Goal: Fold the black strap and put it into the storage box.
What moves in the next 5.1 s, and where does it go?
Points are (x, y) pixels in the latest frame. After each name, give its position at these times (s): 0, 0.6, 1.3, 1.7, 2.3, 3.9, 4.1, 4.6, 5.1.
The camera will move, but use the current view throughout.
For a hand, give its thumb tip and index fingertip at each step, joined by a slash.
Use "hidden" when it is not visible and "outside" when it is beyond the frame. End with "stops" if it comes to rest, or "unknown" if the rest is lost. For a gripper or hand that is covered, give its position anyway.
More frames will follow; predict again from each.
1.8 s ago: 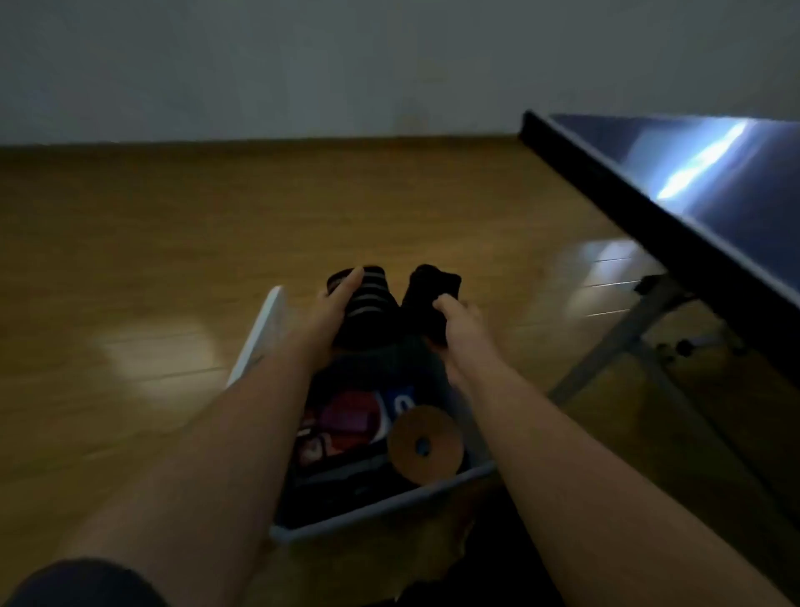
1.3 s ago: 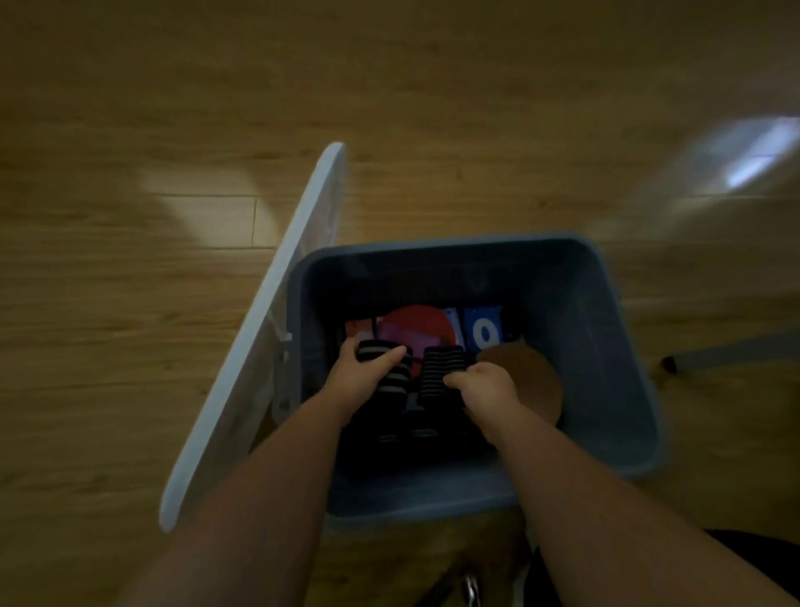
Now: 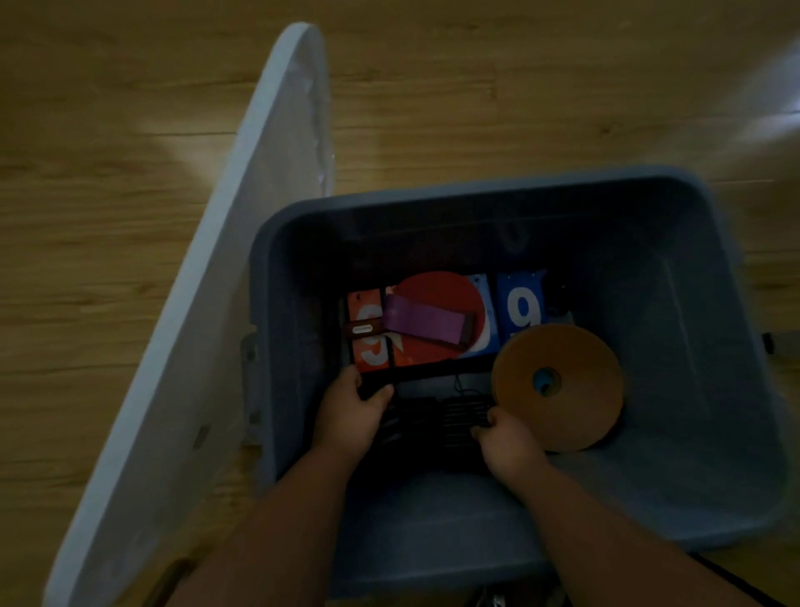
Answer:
black strap with grey stripes: (402, 429) (421, 432) (425, 432) (436, 494) hidden hidden hidden hidden hidden
black strap with grey stripes: (462, 426) (465, 430) (468, 431) (511, 497) hidden hidden hidden hidden hidden
left hand: (387, 386)/(372, 388) (411, 412)/(421, 378) (414, 414)/(422, 386) (478, 330)/(498, 328) unknown
right hand: (477, 433)/(493, 433) (474, 440)/(481, 450) (473, 402)/(493, 429) (573, 344)/(552, 371) unknown

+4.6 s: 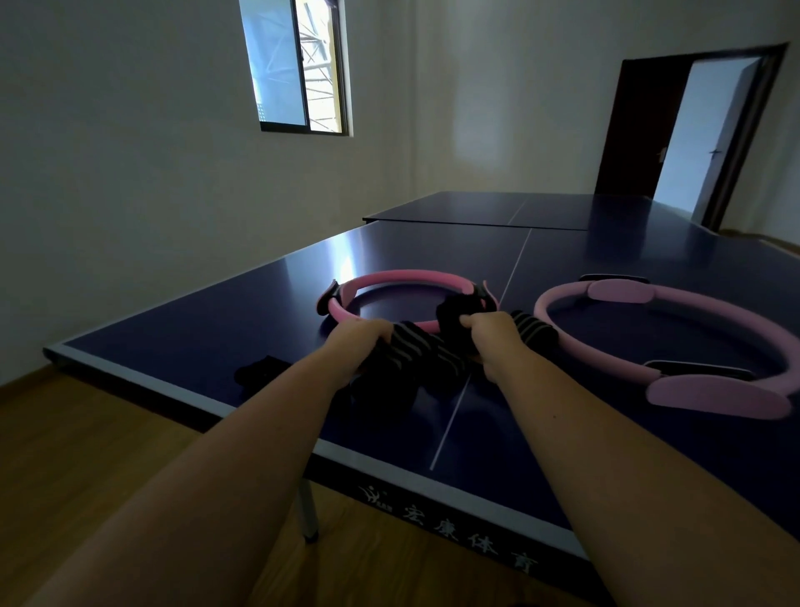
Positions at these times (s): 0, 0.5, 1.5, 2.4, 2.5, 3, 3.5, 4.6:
black strap with grey stripes: (406, 348) (406, 347) (297, 302) (256, 338) (217, 337) outside outside outside
black strap with grey stripes: (460, 318) (455, 334) (390, 316) (356, 331) (324, 329) outside outside outside
left hand: (389, 330)/(383, 327) (397, 337)/(399, 356) (300, 297)/(308, 299) (266, 327)/(286, 329) (229, 329)/(252, 330) outside outside outside
right hand: (455, 318)/(472, 316) (448, 332)/(465, 337) (385, 312)/(401, 299) (363, 322)/(351, 316) (329, 322)/(315, 313) (19, 517)/(35, 489) outside outside

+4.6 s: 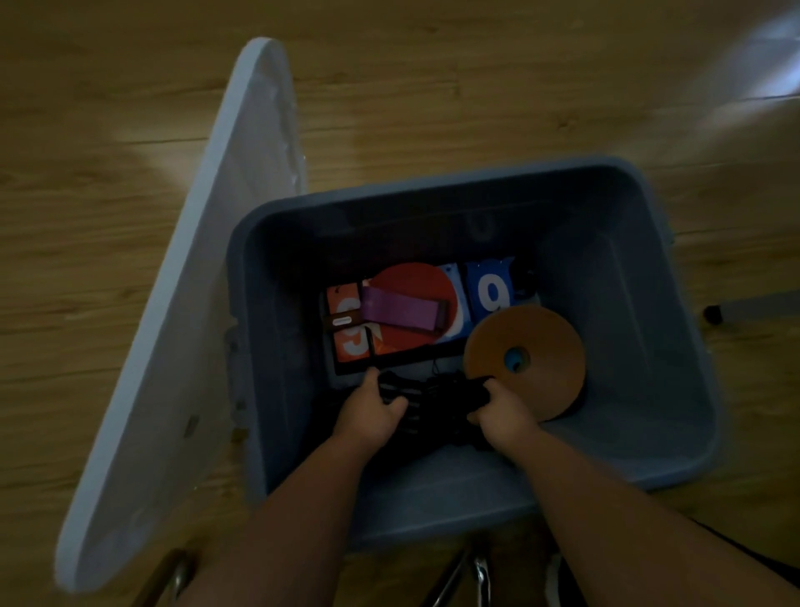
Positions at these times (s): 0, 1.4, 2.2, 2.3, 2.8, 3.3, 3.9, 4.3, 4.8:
black strap with grey stripes: (402, 400) (386, 420) (431, 490) (431, 490) hidden hidden hidden hidden hidden
black strap with grey stripes: (456, 400) (445, 409) (507, 462) (507, 462) hidden hidden hidden hidden hidden
left hand: (402, 398)/(395, 379) (360, 411)/(357, 388) (479, 299)/(511, 298) (575, 291)/(626, 290) unknown
right hand: (475, 413)/(472, 406) (457, 412)/(454, 392) (601, 323)/(573, 340) (741, 328)/(679, 344) unknown

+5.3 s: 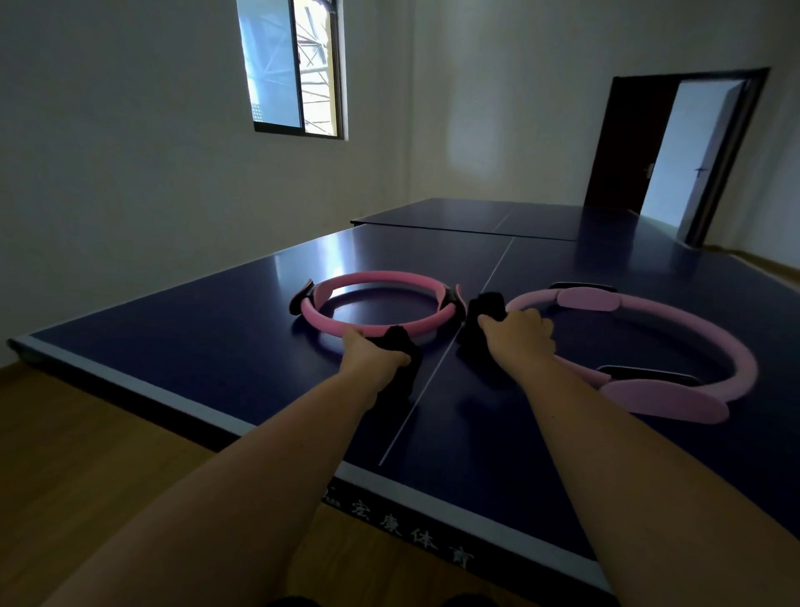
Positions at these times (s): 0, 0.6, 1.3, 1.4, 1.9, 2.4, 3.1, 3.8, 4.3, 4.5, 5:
folded black strap: (398, 347) (425, 344) (191, 344) (88, 369) outside outside outside outside outside outside outside
folded black strap: (484, 319) (463, 326) (296, 334) (204, 351) outside outside outside outside outside outside outside
black strap with grey stripes: (398, 373) (423, 360) (200, 346) (106, 370) outside outside outside outside outside outside outside
black strap with grey stripes: (506, 335) (475, 337) (319, 333) (241, 344) outside outside outside outside outside outside outside
left hand: (404, 357)/(371, 338) (441, 357)/(432, 347) (210, 331)/(201, 335) (116, 354)/(101, 358) outside outside outside outside outside outside outside
right hand: (485, 314)/(515, 316) (461, 339)/(475, 333) (296, 325)/(314, 324) (201, 344)/(231, 335) outside outside outside outside outside outside outside

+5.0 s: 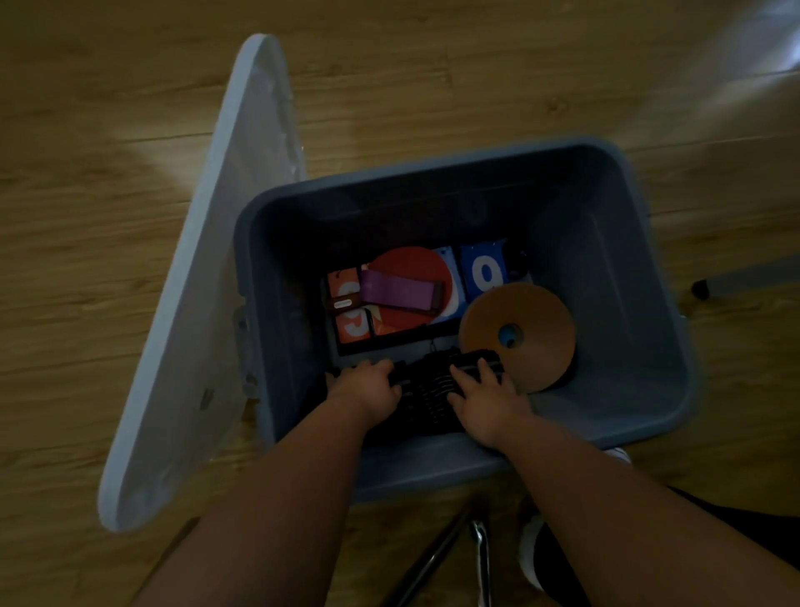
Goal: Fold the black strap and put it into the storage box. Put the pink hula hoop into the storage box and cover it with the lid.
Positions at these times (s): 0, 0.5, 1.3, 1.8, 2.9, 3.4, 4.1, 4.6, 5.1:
folded black strap: (456, 388) (477, 391) stops
black strap with grey stripes: (462, 386) (484, 391) stops
left hand: (397, 384)/(388, 369) (422, 294)/(436, 307) unknown
right hand: (447, 389)/(453, 361) (510, 296)/(498, 298) unknown

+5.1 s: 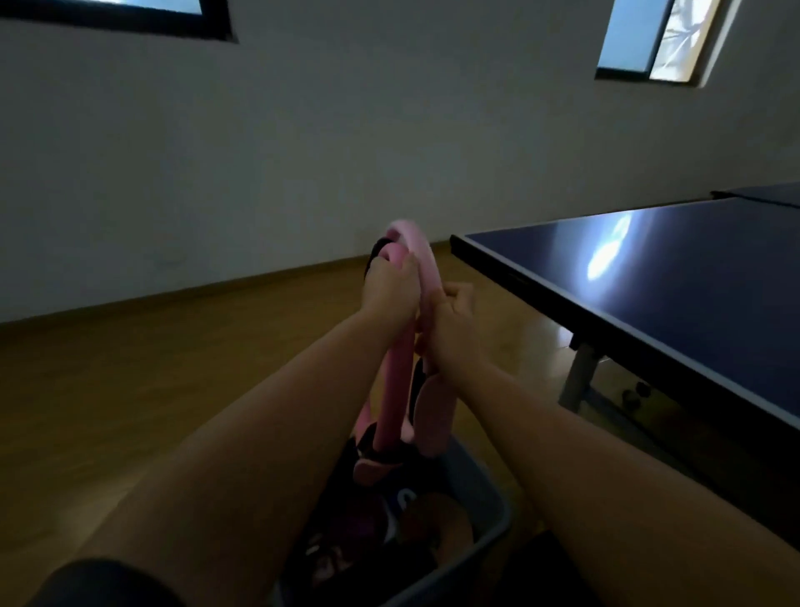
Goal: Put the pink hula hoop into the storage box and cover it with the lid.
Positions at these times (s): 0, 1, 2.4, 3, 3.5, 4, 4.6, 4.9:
bright pink hoop: (388, 357) (357, 427) (383, 492) (393, 518) stops
pale pink hoop: (422, 335) (365, 451) (376, 504) (384, 526) (380, 544) stops
white storage box lid: (275, 476) (275, 476) (275, 476) (275, 476) (275, 476) (264, 464) (264, 489) (299, 469)
left hand: (408, 251)/(403, 270) (390, 409)/(392, 387) (401, 530)/(416, 495) (423, 576)/(412, 561) (397, 538)/(393, 537) (263, 477)/(245, 459) (313, 489)/(283, 482) (371, 520)/(355, 492)
right hand: (434, 286)/(433, 292) (408, 374)/(400, 395) (421, 479)/(435, 485) (446, 515)/(460, 512) (421, 499)/(423, 507) (313, 468)/(312, 463) (335, 463)/(319, 446) (371, 470)/(363, 445)

